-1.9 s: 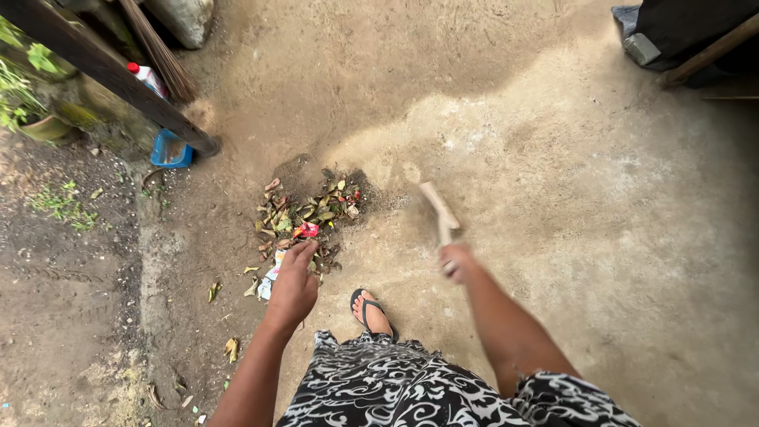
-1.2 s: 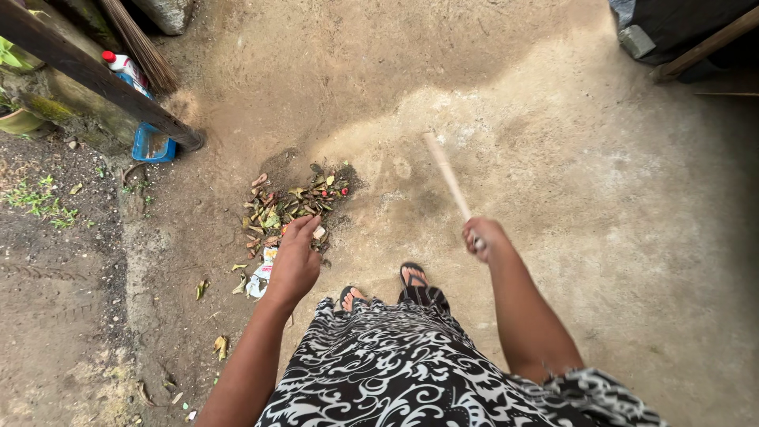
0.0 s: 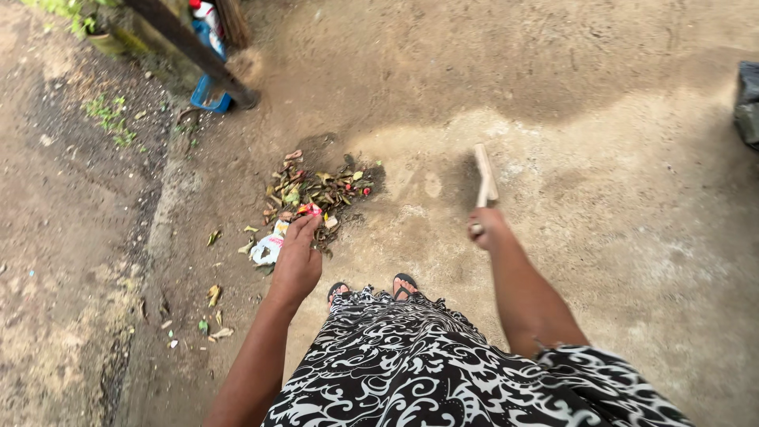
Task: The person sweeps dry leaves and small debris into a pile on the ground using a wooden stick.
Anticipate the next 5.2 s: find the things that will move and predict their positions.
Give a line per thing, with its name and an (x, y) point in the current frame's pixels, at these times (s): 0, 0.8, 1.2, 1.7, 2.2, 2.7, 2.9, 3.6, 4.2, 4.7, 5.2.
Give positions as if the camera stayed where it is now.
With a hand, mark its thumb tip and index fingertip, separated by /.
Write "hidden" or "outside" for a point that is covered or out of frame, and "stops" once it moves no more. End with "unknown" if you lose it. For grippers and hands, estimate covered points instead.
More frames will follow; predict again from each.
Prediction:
wooden stick broom: (485, 187) (374, 169) (319, 201) (321, 190) (295, 247) (229, 247) (270, 244) (216, 256) (238, 226) (288, 150) (289, 149)
pile of dry leaves and debris: (315, 193) (315, 193) (290, 206) (274, 213) (268, 221) (225, 229) (221, 229) (209, 229) (217, 223) (224, 211) (225, 209)
white and red wrapper: (268, 246) (268, 246) (268, 246) (229, 260) (224, 263) (152, 282) (226, 256) stops
left hand: (309, 251)/(317, 218) (271, 267)/(272, 230) (242, 295)/(243, 258) (239, 293)/(238, 257) (222, 315)/(219, 276) (143, 323)/(143, 284) (129, 324)/(130, 285) (111, 317)/(116, 278) (147, 269)/(142, 232) (169, 230)/(164, 194) (173, 222)/(164, 187)
right hand: (475, 214)/(475, 217) (400, 203)/(399, 204) (328, 227)/(332, 231) (359, 223)/(357, 221) (304, 283)/(307, 283) (268, 274)/(269, 275) (271, 288)/(275, 288) (261, 289)/(262, 285) (259, 259)/(267, 257) (311, 182)/(314, 179) (294, 187)/(296, 186)

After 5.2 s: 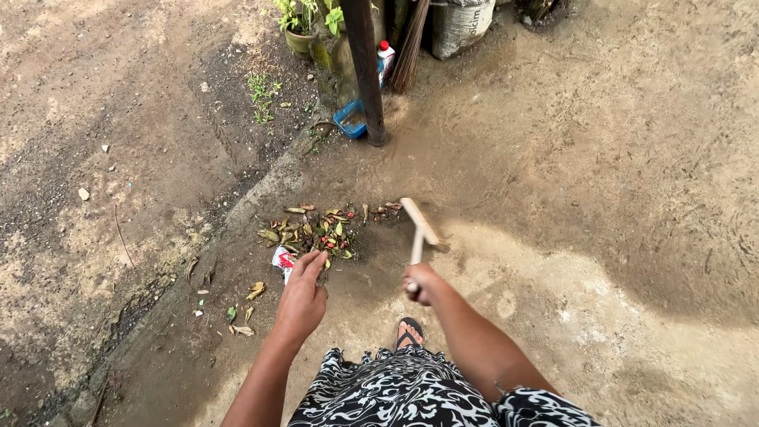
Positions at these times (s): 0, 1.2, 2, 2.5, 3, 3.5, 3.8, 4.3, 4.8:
wooden stick broom: (419, 237) (372, 218) (337, 186) (318, 136) (286, 148) (354, 206) (429, 229) (373, 175) (335, 140)
pile of dry leaves and debris: (315, 231) (303, 219) (291, 205) (289, 184) (293, 193) (321, 196) (333, 195) (322, 184) (308, 164)
white and red wrapper: (285, 261) (285, 261) (285, 261) (285, 261) (275, 216) (301, 214) (291, 258) stops
left hand: (314, 291)/(323, 253) (314, 256)/(321, 223) (264, 212)/(263, 183) (277, 190)/(259, 169) (318, 213)/(291, 202) (396, 242)/(364, 241) (431, 242)/(398, 247) (400, 183)/(370, 191) (399, 160)/(369, 170)
right hand: (405, 274)/(407, 274) (383, 247)/(384, 245) (341, 219)/(341, 221) (338, 162)/(340, 161) (334, 143)/(339, 141) (401, 181)/(402, 180) (431, 199)/(432, 191) (380, 146)/(381, 142) (373, 124)/(371, 124)

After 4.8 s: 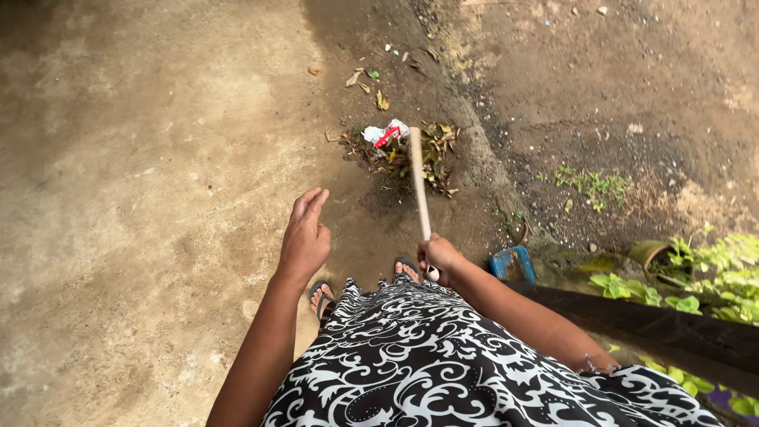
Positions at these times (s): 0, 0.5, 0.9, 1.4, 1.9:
wooden stick broom: (421, 196) (377, 243) (439, 198) (369, 216) (441, 173)
pile of dry leaves and debris: (403, 154) (408, 155) (407, 150) (413, 146) (408, 135)
left hand: (318, 228)/(324, 191) (322, 221)/(329, 186) (322, 215)/(332, 181) (337, 202)/(349, 170) (320, 200)/(329, 164)
right hand: (420, 246)/(422, 244) (415, 249)/(414, 254) (449, 238)/(446, 237) (405, 246)/(399, 246) (449, 210)/(448, 210)

